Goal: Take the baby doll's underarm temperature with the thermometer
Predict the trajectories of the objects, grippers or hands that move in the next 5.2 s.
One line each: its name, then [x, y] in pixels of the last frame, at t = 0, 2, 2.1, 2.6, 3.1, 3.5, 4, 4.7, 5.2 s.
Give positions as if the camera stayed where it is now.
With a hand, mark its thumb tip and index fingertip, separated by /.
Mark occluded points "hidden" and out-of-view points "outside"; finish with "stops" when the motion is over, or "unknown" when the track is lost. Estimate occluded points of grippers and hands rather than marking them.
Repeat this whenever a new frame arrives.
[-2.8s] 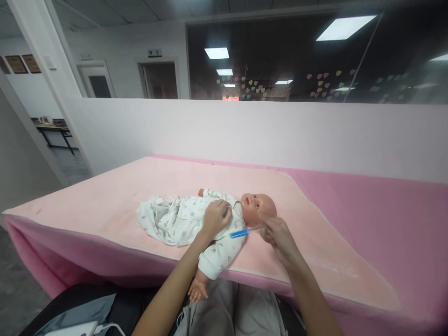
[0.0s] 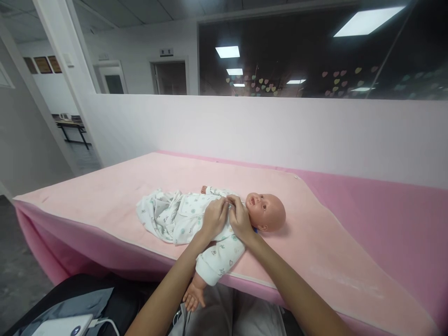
left hand: [226, 202]/[230, 206] [212, 208]/[214, 210] [210, 205]/[213, 209] [212, 206]/[217, 206] [213, 213]/[218, 208] [214, 211]/[218, 209] [216, 213]/[219, 210] [195, 214]/[199, 214] [193, 208]/[198, 209]
right hand: [232, 207]/[226, 197] [232, 210]/[225, 208] [234, 213]/[227, 209] unknown

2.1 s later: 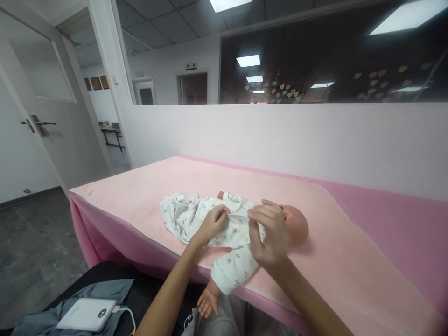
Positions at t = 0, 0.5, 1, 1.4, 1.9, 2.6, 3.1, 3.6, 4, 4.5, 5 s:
left hand: [227, 212]/[230, 215] [228, 212]/[233, 213] [230, 219]/[234, 215] [230, 218]/[234, 216] [233, 220]/[235, 217] [212, 219]/[215, 219] [210, 212]/[215, 214] [214, 219]/[216, 217] [214, 219]/[214, 219] [213, 217]/[214, 217] [211, 214]/[215, 213]

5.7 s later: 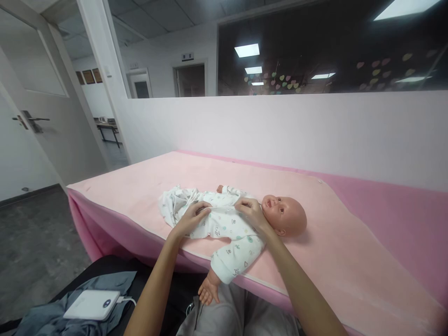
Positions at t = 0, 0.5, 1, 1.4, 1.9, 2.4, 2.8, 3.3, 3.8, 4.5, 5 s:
thermometer with blue tip: hidden hidden hidden hidden hidden hidden [276, 248] [288, 247] [253, 197] hidden hidden
left hand: [210, 208]/[212, 211] [211, 211]/[211, 210] [212, 214]/[214, 211] [211, 211]/[212, 211] [211, 210]/[211, 210] [214, 214]/[213, 212] [242, 196]/[243, 196] [247, 208]/[251, 208] [242, 189]/[241, 195] [239, 181]/[240, 183] [238, 188]/[231, 198]
right hand: [237, 205]/[237, 211] [238, 205]/[239, 211] [238, 206]/[240, 211] [238, 205]/[239, 211] [238, 205]/[239, 210] [235, 209]/[235, 214] [277, 249]/[276, 247] [312, 264]/[305, 266] [270, 206]/[260, 208] [251, 203]/[247, 209] [289, 193]/[282, 195]

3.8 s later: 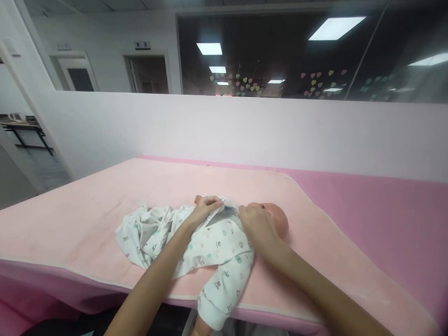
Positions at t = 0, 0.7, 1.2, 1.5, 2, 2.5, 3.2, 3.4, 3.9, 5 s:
left hand: [223, 202]/[222, 207] [218, 189]/[219, 190] [217, 197]/[210, 209] [216, 199]/[210, 208] [213, 200]/[210, 205] stops
right hand: [254, 217]/[244, 219] [233, 215]/[230, 221] [270, 199]/[263, 202] [274, 201]/[266, 198] [274, 203]/[269, 194] [272, 204]/[265, 204] [274, 202]/[272, 190] [274, 203]/[266, 198] [274, 202]/[267, 199] [275, 203]/[267, 205]

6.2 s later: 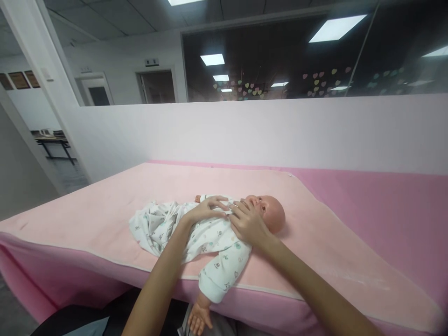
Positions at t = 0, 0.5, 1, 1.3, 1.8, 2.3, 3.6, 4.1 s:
thermometer with blue tip: hidden hidden hidden [241, 184] [229, 190] [227, 190] [216, 184] [214, 185]
left hand: [226, 212]/[228, 210] [217, 194]/[221, 195] [219, 198]/[221, 201] [220, 205]/[225, 202] [217, 202]/[218, 195] [216, 200]/[214, 194] [203, 190]/[198, 184] [202, 187]/[198, 185]
right hand: [233, 217]/[232, 220] [224, 199]/[224, 198] [234, 202]/[234, 205] [260, 174]/[258, 182] [244, 179]/[241, 187] [239, 181]/[238, 190] [232, 183]/[228, 183] [233, 182]/[227, 184]

